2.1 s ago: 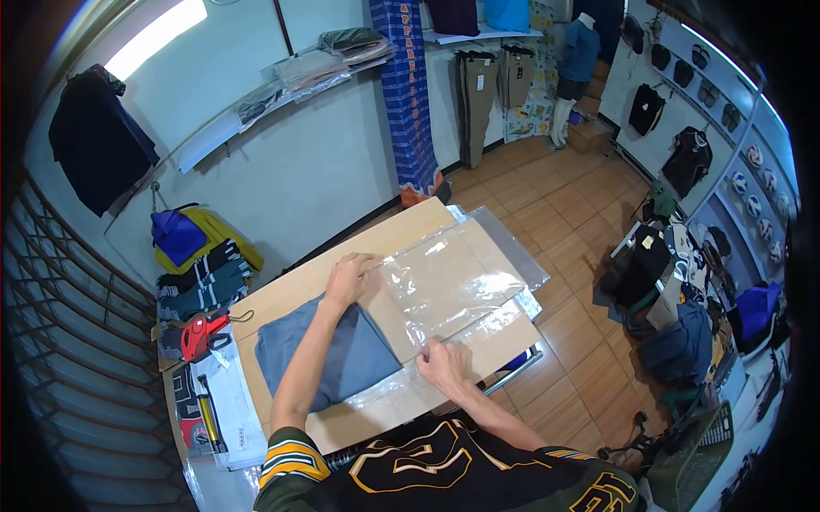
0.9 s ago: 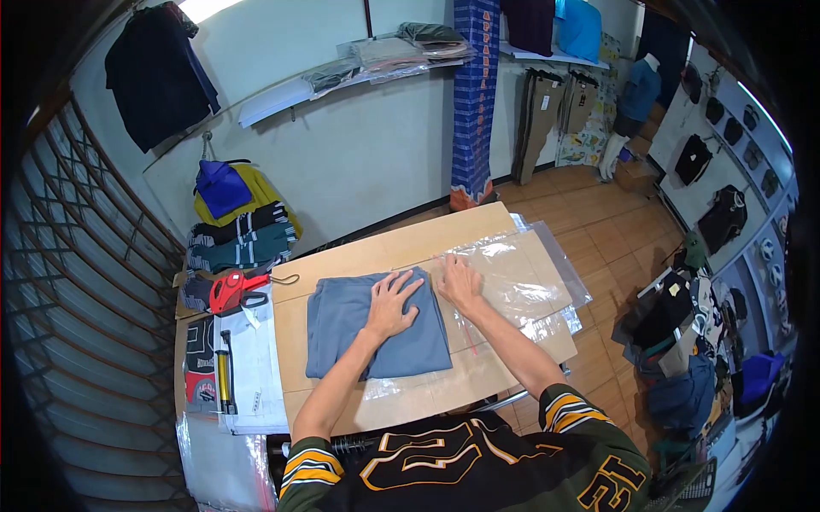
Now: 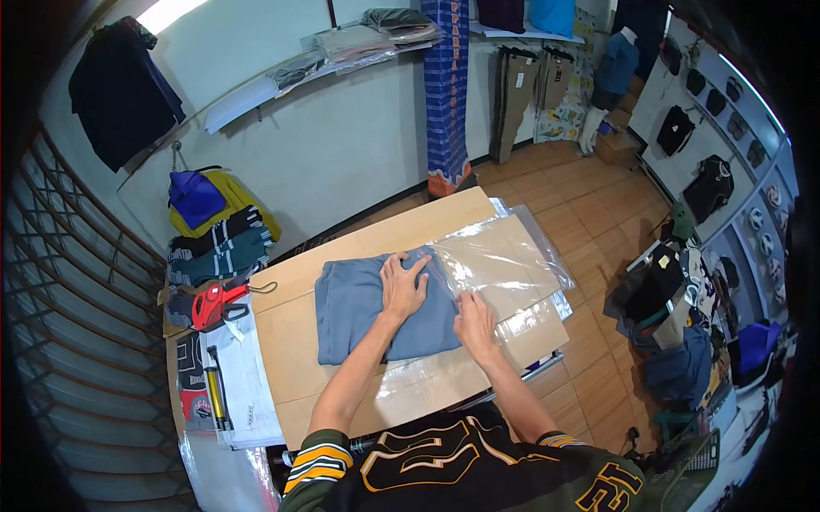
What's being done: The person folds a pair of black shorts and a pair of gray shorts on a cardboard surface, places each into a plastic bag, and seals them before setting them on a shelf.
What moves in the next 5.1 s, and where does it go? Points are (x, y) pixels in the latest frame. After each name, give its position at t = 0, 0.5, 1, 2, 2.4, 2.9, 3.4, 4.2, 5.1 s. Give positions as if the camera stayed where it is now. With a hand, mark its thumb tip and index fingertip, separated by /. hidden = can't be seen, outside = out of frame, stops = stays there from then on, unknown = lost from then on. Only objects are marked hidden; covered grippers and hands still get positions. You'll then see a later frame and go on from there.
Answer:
folded gray shorts: (388, 307) (391, 308) (392, 310) (431, 298) (449, 289) (451, 292) (480, 276) (513, 262) (509, 263)
left hand: (425, 277)/(428, 259) (441, 307)/(433, 274) (456, 325)/(440, 283) (456, 322)/(442, 273) (478, 311)/(463, 264) (423, 338)/(416, 292) (459, 320)/(452, 277) (491, 308)/(485, 270) (479, 304)/(461, 274)
right hand: (460, 315)/(460, 300) (466, 337)/(474, 333) (460, 340)/(469, 337) (458, 336)/(465, 341) (458, 336)/(467, 340) (462, 343)/(468, 343) (466, 342)/(473, 344) (561, 274)/(566, 274) (528, 212)/(529, 221)

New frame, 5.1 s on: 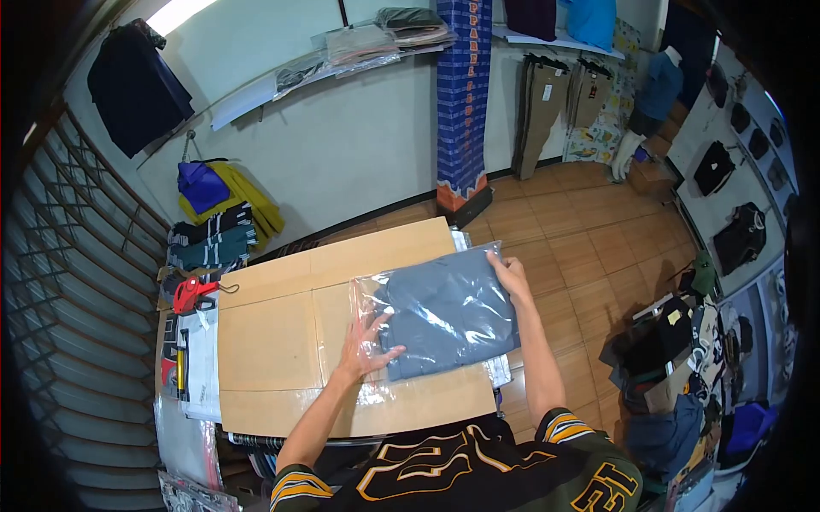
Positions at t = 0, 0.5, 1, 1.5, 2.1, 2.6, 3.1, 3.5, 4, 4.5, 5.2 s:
folded gray shorts: (448, 312) (454, 312) (560, 274) (553, 256) (420, 316) (427, 308) (416, 283) (417, 289) stops
clear plastic zip bag: (438, 314) (447, 312) (554, 274) (546, 256) (419, 322) (426, 313) (416, 291) (417, 296) stops
left hand: (402, 349)/(389, 315) (394, 340)/(376, 312) (395, 338)/(380, 314) (397, 338)/(375, 310) (358, 377)/(351, 372) (383, 367)/(370, 351) (377, 354)/(363, 345) (381, 369)/(366, 357) (360, 369)/(349, 360) stops
right hand: (491, 254)/(496, 263) (494, 274)/(493, 274) (604, 230)/(603, 220) (614, 212)/(606, 190) (402, 258)/(400, 236) (457, 359)/(472, 327) (439, 339)/(447, 303) (476, 354)/(490, 336) (482, 364)/(489, 353) (483, 366)/(495, 356) (483, 363)/(495, 356)

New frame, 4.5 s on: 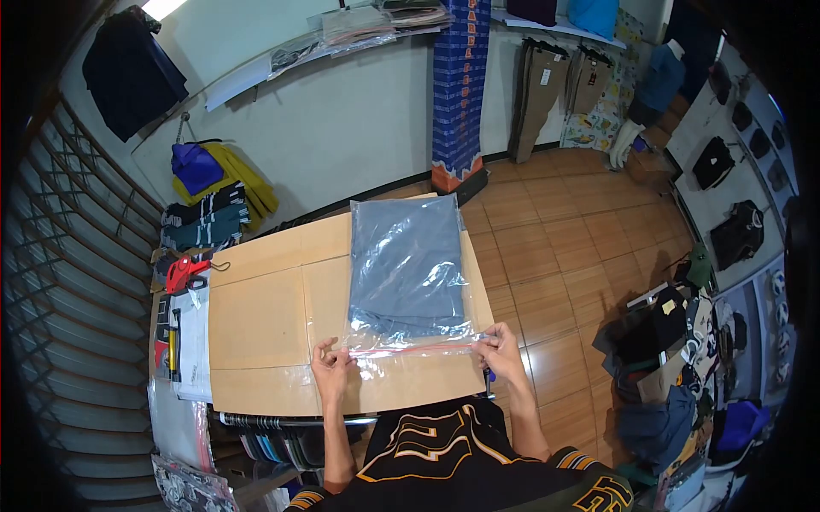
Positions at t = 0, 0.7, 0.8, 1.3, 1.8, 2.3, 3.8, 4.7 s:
left hand: (345, 348)/(334, 341) (346, 349)/(337, 343) (347, 349)/(336, 342) (349, 349)/(338, 340) (353, 348)/(339, 339) (359, 347)/(342, 334) (376, 347)/(361, 327) (384, 349)/(371, 331)
right hand: (472, 344)/(486, 334) (473, 341)/(485, 334) (473, 341)/(486, 335) (469, 343)/(483, 334) (464, 344)/(477, 334) (463, 341)/(478, 330) (448, 345)/(465, 335) (444, 345)/(462, 329)

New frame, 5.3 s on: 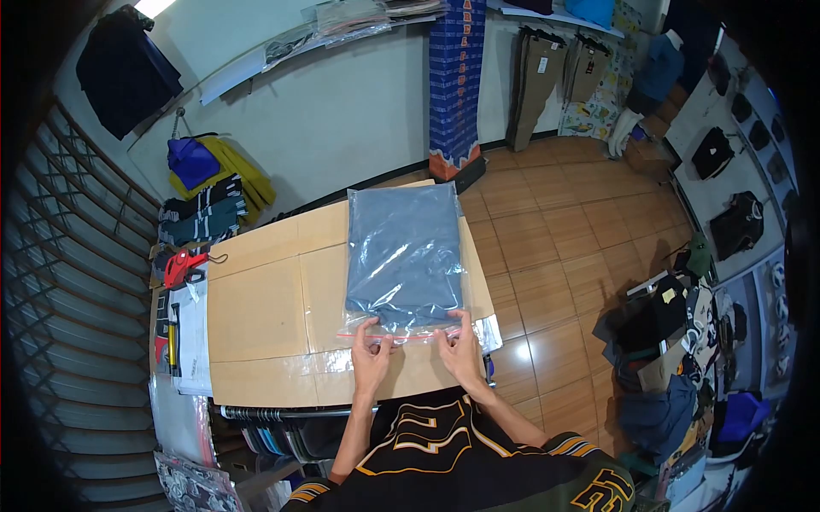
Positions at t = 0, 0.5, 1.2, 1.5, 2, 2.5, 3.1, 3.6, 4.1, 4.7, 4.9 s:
folded gray shorts: (404, 256) (404, 256) (409, 254) (406, 255) (412, 270) (411, 273) (536, 349) (591, 358) (592, 268) (541, 199) (520, 164)
clear plastic zip bag: (404, 264) (404, 264) (409, 263) (408, 263) (412, 279) (411, 282) (533, 356) (588, 362) (592, 273) (544, 204) (524, 167)
left hand: (389, 335)/(376, 318) (393, 335)/(382, 318) (372, 336)/(356, 322) (355, 339)/(345, 328) (339, 345)/(334, 335) (364, 305)/(353, 297) (512, 344)/(506, 330) (600, 336)/(597, 328) (591, 248)/(583, 242) (528, 189)/(518, 190) (504, 163)/(496, 163)
right hand: (437, 331)/(451, 315) (433, 333)/(445, 319) (447, 331)/(468, 318) (469, 328)/(485, 319) (489, 347)/(493, 341) (457, 311)/(471, 305) (562, 384)/(559, 361) (609, 365)/(593, 369) (607, 286)/(599, 281) (561, 200)/(554, 202) (542, 159)/(533, 159)

